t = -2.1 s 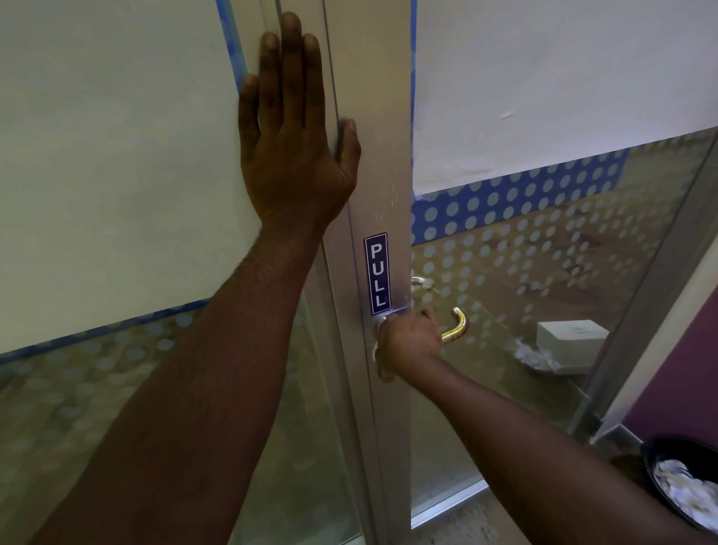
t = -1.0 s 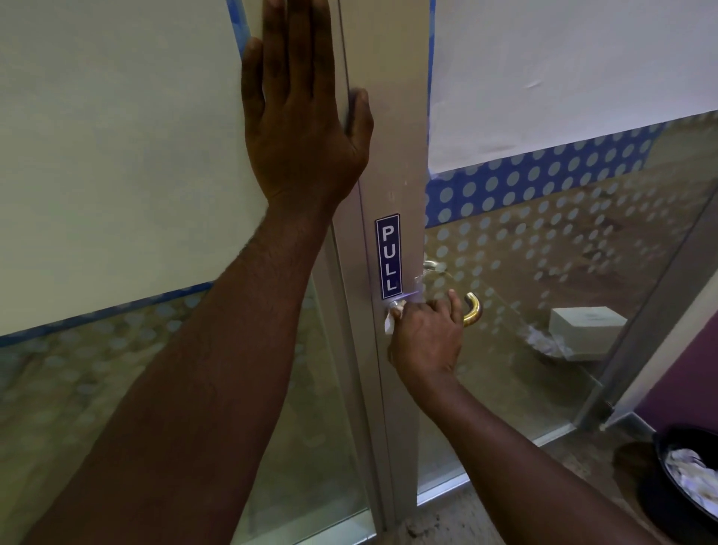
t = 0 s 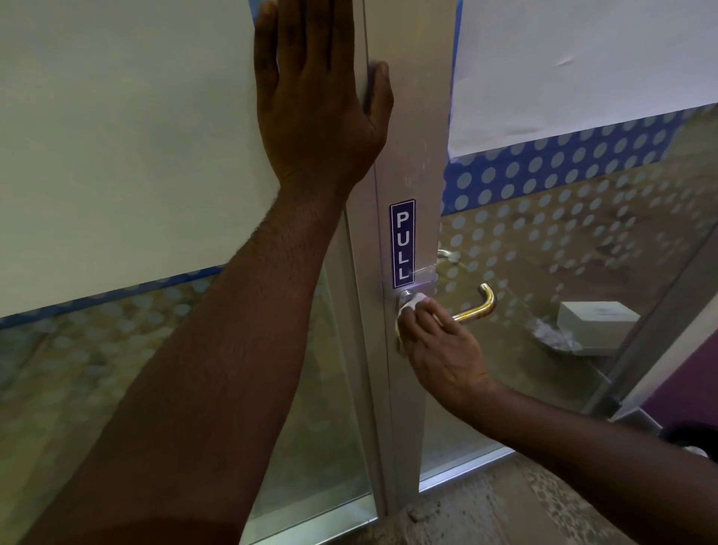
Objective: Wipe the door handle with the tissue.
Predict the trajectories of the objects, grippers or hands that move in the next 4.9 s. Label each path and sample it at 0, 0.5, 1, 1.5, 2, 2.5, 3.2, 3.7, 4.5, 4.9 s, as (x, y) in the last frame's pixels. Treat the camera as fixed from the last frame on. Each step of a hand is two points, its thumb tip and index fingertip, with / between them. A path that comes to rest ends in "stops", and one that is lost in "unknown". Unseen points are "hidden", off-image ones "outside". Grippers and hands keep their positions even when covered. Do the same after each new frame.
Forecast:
crumpled white tissue: (412, 305) (416, 301) (420, 309) (422, 332) (423, 353) (411, 327) (395, 294) (430, 319) (417, 318) (472, 307)
left hand: (384, 56)/outside (387, 56)/outside (389, 55)/outside (377, 51)/outside (373, 51)/(321, 1) (388, 62)/outside (390, 60)/outside (391, 59)/outside (393, 53)/outside (395, 54)/outside
right hand: (423, 342)/(417, 314) (406, 315)/(408, 297) (417, 332)/(409, 307) (417, 320)/(411, 298) (422, 345)/(417, 344) (412, 317)/(413, 312) (392, 287)/(396, 280) (440, 346)/(428, 319) (436, 338)/(430, 322) (490, 319)/(476, 307)

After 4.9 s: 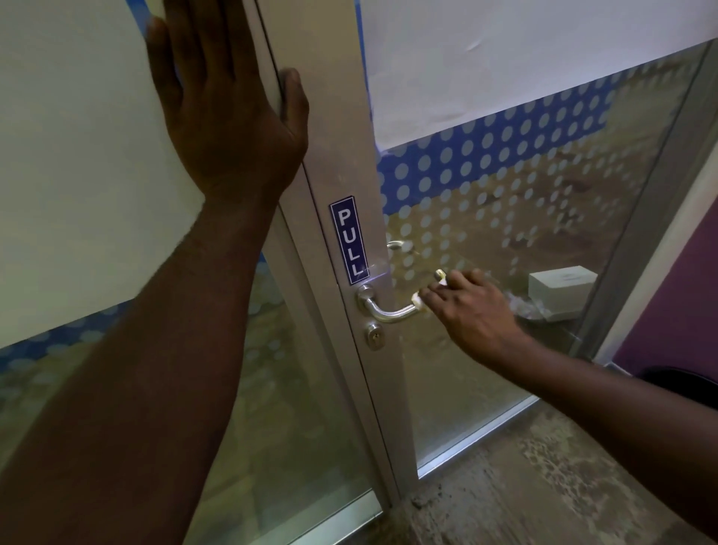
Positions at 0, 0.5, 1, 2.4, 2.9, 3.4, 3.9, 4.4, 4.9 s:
crumpled white tissue: (426, 292) (426, 296) (409, 310) hidden hidden (433, 280) (390, 304) (412, 303) (433, 302)
right hand: (443, 301)/(431, 292) (443, 309)/(425, 293) (412, 305)/(401, 303) unknown

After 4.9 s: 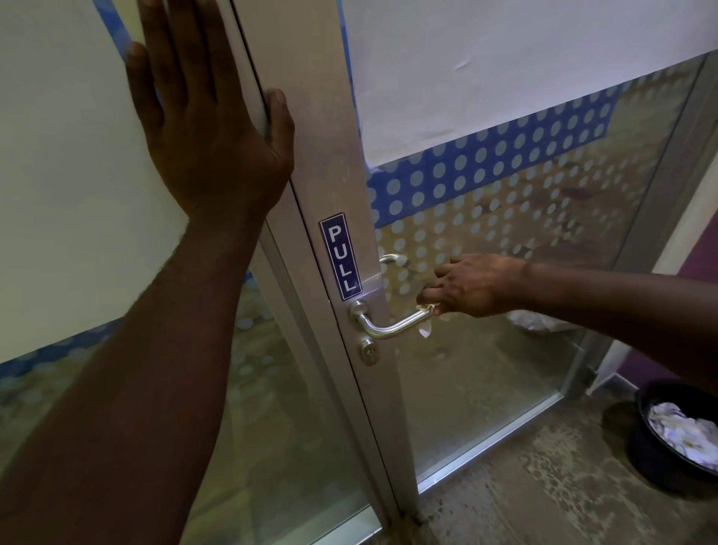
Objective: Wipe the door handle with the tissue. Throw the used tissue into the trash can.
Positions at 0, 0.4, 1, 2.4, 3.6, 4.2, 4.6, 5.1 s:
crumpled white tissue: (427, 317) (422, 290) (393, 342) (416, 303) (460, 336) (473, 473) (503, 533) (641, 506)
left hand: (281, 78)/outside (281, 78)/outside (277, 79)/outside (281, 80)/(197, 4) (276, 105)/(201, 19) (417, 448)/(423, 434) (481, 509)/(497, 524) (613, 502)/(627, 494)
right hand: (430, 309)/(411, 298) (431, 276)/(428, 288) (377, 352)/(374, 329) (427, 313)/(419, 297) (472, 345)/(468, 313) (474, 451)/(473, 449) outside/(505, 538) (658, 524)/(660, 500)

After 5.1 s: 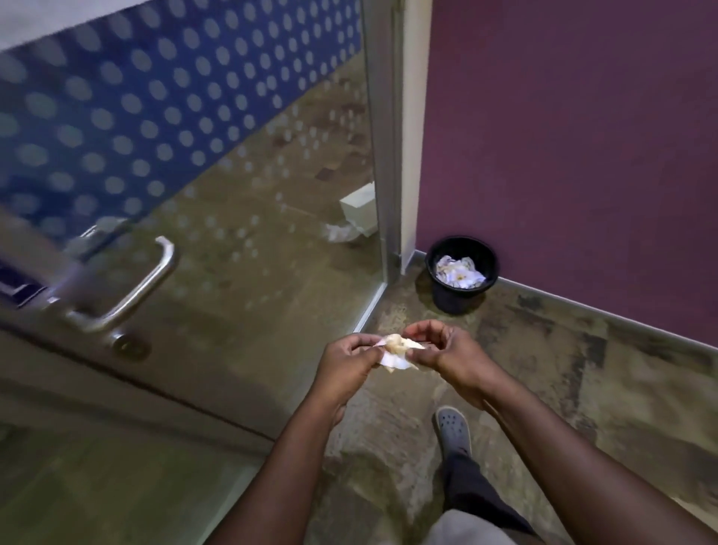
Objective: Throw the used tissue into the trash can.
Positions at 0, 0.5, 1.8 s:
crumpled white tissue: (396, 351) (469, 263) (459, 261)
left hand: (381, 358)/(387, 347) (459, 267)/(460, 266) (454, 264)/(451, 262)
right hand: (406, 357)/(404, 339) (478, 267)/(482, 264) (463, 264)/(467, 259)

